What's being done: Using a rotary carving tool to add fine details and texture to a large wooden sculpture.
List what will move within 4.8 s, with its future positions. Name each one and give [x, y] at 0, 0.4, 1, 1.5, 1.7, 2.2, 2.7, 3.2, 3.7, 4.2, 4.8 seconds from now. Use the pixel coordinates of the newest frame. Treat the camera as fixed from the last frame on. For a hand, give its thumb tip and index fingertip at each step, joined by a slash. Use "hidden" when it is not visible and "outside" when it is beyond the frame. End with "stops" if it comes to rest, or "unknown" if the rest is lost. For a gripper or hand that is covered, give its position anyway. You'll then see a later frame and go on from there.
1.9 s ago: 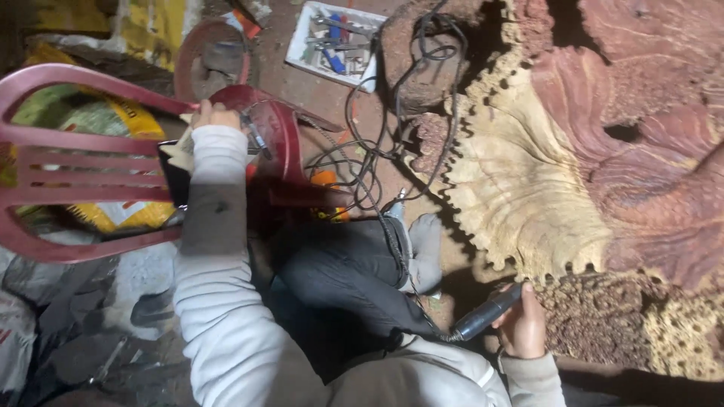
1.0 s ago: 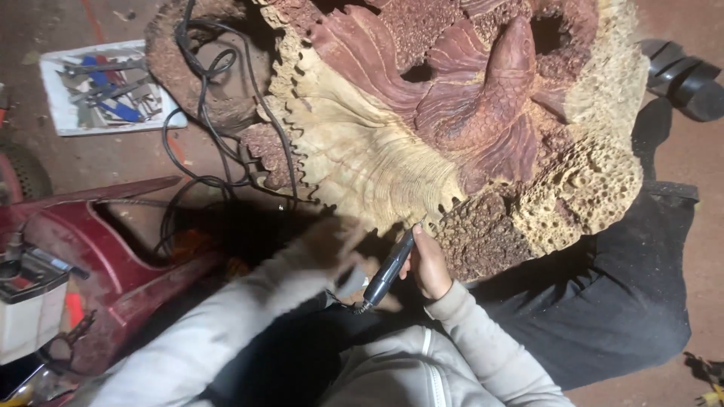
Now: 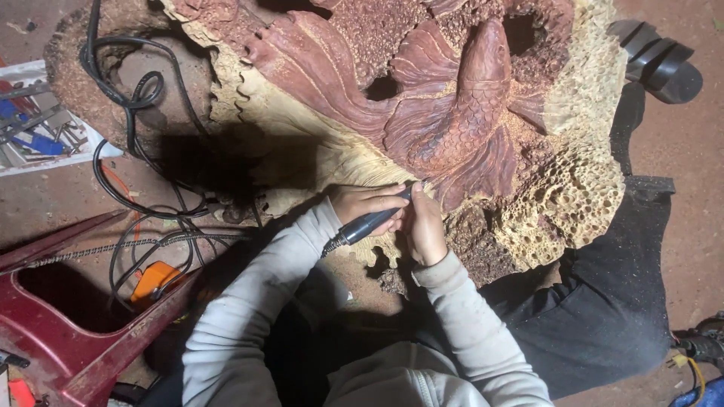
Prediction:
black rotary carving handpiece: [376, 218] [373, 214] [367, 216] [362, 225] [360, 227] [358, 231] [355, 237] [353, 240] [353, 243] stops
left hand: [389, 218]/[404, 203] [395, 198]/[413, 189] [387, 222]/[399, 202] [382, 224]/[394, 207] [379, 227]/[391, 210] [375, 230]/[388, 214] [375, 235]/[386, 218] [376, 239]/[387, 223] [374, 241]/[384, 223] [376, 243]/[385, 224] [373, 248]/[384, 227]
right hand: [422, 184]/[402, 197] [421, 182]/[399, 195] [416, 182]/[394, 197] [408, 186]/[388, 202] [405, 189]/[386, 205] [400, 193]/[382, 207] [397, 196]/[380, 210] [393, 197]/[375, 214] [392, 200]/[377, 217] stops

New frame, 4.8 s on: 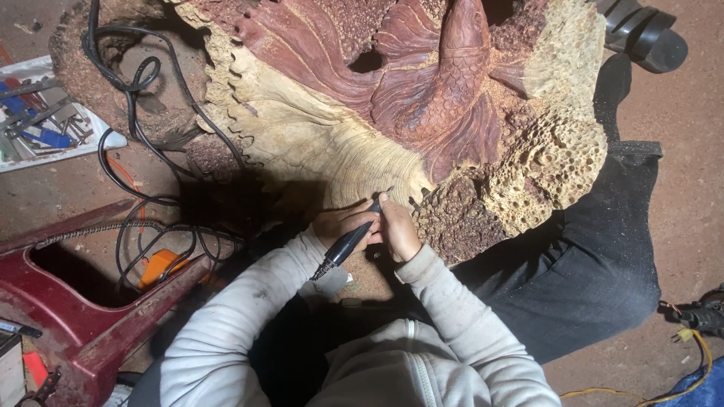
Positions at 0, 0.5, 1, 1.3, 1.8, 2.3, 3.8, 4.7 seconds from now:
black rotary carving handpiece: [352, 236] [352, 239] [352, 240] [354, 241] [356, 243] [358, 244] [355, 235] [365, 182]
left hand: [369, 234]/[378, 213] [374, 235]/[382, 219] [375, 235]/[381, 219] [376, 235]/[381, 219] [380, 238]/[386, 221] [381, 239]/[388, 224] [375, 230]/[383, 215] [384, 175]/[392, 161]
right hand: [385, 194]/[372, 208] [384, 195]/[372, 213] [385, 198]/[370, 213] [385, 198]/[370, 214] [386, 199]/[370, 216] [388, 202]/[373, 216] [388, 192]/[374, 206] [406, 147]/[388, 161]

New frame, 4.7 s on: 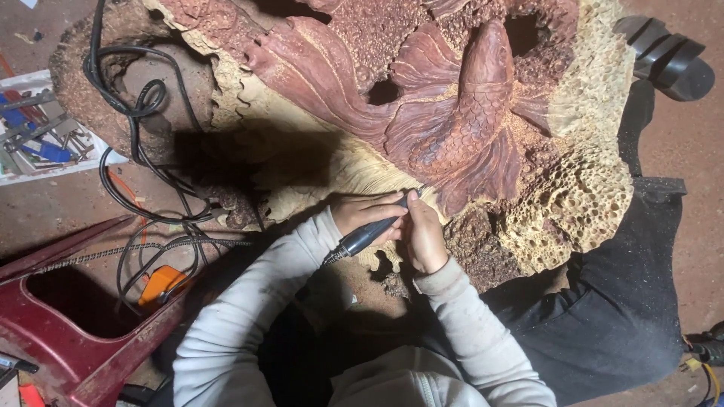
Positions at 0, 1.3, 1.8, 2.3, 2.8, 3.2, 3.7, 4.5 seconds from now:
black rotary carving handpiece: [372, 228] [359, 240] [358, 245] [357, 251] [358, 254] [359, 256] [359, 260] [362, 264]
left hand: [392, 226]/[402, 213] [376, 239]/[387, 225] [376, 242]/[386, 227] [376, 244]/[387, 231] [375, 247]/[386, 234] [374, 248]/[386, 236] [374, 251]/[386, 238] [376, 255]/[387, 242]
right hand: [417, 192]/[397, 203] [398, 201]/[380, 215] [395, 204]/[376, 217] [393, 209]/[377, 223] [392, 211]/[378, 225] [391, 213]/[377, 226] [389, 213]/[375, 228] [392, 220]/[377, 232]

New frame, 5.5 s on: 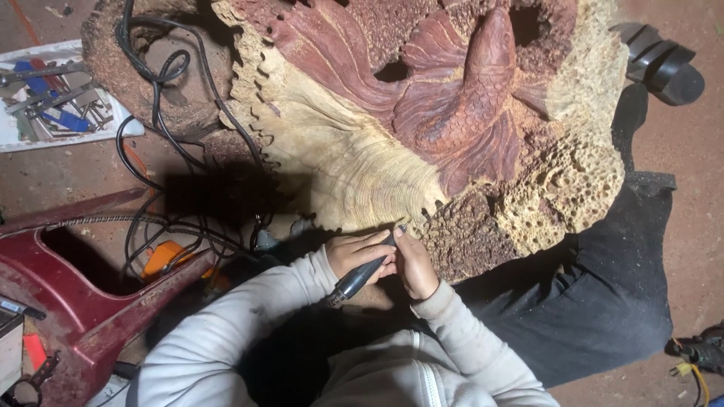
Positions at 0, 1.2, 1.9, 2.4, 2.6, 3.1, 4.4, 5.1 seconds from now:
black rotary carving handpiece: [365, 269] [377, 211] [372, 216] [368, 224] [366, 227] [366, 233] [368, 242] [369, 244]
left hand: [382, 261]/[392, 248] [398, 204]/[409, 190] [387, 211]/[400, 197] [381, 217]/[393, 204] [381, 219]/[394, 205] [383, 226]/[395, 211] [383, 230]/[394, 216] [384, 234]/[396, 219]
right hand: [398, 227]/[384, 240] [419, 171]/[400, 186] [410, 180]/[392, 194] [406, 189]/[388, 203] [405, 190]/[387, 205] [401, 191]/[383, 208] [398, 198]/[383, 213] [398, 202]/[386, 217]

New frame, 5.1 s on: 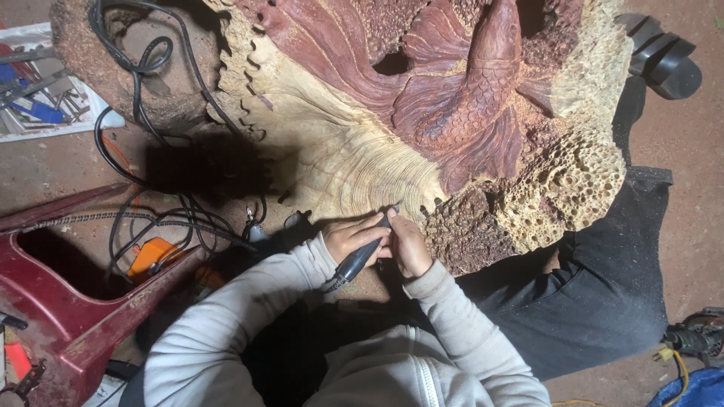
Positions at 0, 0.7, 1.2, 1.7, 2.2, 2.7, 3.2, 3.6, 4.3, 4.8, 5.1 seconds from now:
black rotary carving handpiece: [362, 254] [375, 241] [386, 227] [378, 232] [374, 240] [375, 242] [389, 259] [432, 282] [438, 259] [435, 212] [433, 195]
left hand: [378, 245]/[390, 230] [387, 229]/[396, 216] [400, 226]/[407, 202] [390, 226]/[399, 208] [387, 234]/[394, 215] [386, 237]/[395, 218] [404, 257]/[413, 239] [446, 286]/[447, 260] [423, 257]/[435, 238] [433, 222]/[430, 194] [432, 208]/[434, 178]
right hand: [392, 210]/[379, 224] [403, 200]/[387, 212] [413, 184]/[396, 194] [403, 193]/[386, 206] [396, 196]/[382, 208] [395, 198]/[381, 210] [409, 212]/[399, 224] [442, 233]/[433, 243] [455, 208]/[443, 219] [452, 180]/[438, 193] [449, 167]/[439, 182]

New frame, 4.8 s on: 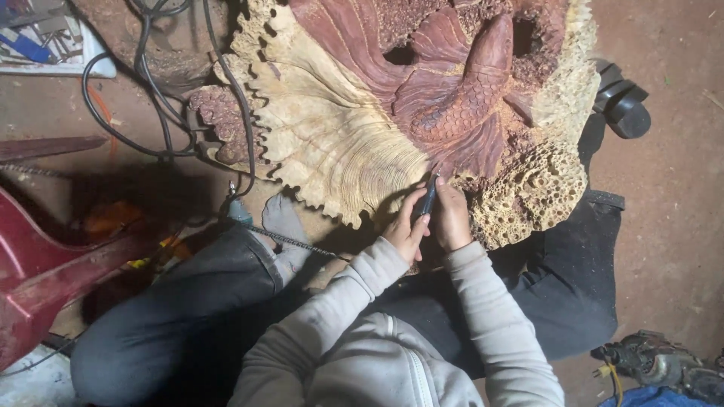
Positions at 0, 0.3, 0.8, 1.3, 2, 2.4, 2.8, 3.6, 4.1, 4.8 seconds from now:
black rotary carving handpiece: [424, 207] [423, 191] [421, 194] [424, 192] [423, 192] [424, 192] [423, 193] [421, 195] [421, 197] [419, 203]
left hand: [423, 216]/[421, 189] [424, 202]/[427, 174] [422, 205]/[421, 177] [424, 206]/[424, 177] [424, 206]/[423, 177] [428, 205]/[425, 175] [427, 206]/[423, 176] [422, 206]/[418, 179] [422, 211]/[417, 184] [422, 221]/[413, 193]
right hand: [443, 177]/[427, 190] [440, 165]/[429, 179] [434, 167]/[422, 184] [438, 167]/[423, 183] [436, 165]/[423, 182] [440, 167]/[426, 182] [438, 166]/[423, 183] [434, 168]/[422, 187] [431, 170]/[421, 190] [426, 177]/[421, 197]

